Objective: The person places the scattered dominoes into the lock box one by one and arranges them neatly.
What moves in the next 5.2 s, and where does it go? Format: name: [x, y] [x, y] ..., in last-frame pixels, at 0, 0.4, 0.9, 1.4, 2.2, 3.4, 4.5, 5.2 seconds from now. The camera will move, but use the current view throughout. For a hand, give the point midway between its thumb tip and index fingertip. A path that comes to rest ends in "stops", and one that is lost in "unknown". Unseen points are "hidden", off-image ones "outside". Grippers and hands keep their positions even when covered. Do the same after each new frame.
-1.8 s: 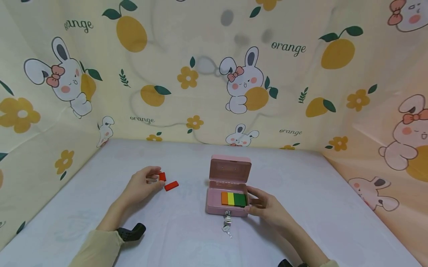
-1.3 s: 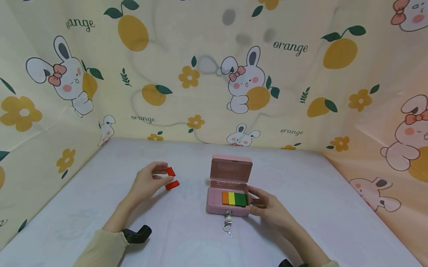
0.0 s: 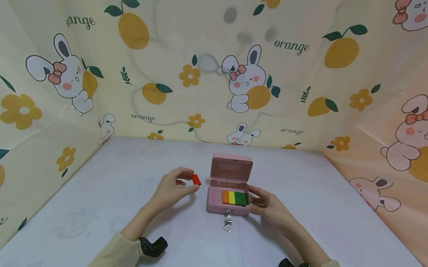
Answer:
red domino: [196, 180] [212, 186] [218, 191] [220, 194] stops
left hand: [201, 179] [216, 185] [224, 190] [225, 193] [225, 195] [226, 195] [183, 179] [177, 184]

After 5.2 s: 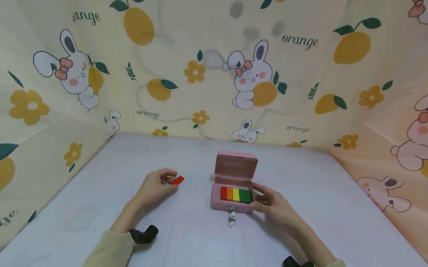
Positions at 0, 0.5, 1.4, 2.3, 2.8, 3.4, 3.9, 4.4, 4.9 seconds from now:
red domino: [177, 181] [178, 182] [178, 182] [179, 183] [180, 180] [186, 180] [207, 181] [219, 186] [221, 188]
left hand: [181, 181] [181, 182] [182, 181] [183, 181] [185, 180] [191, 180] [211, 181] [226, 186] [228, 189]

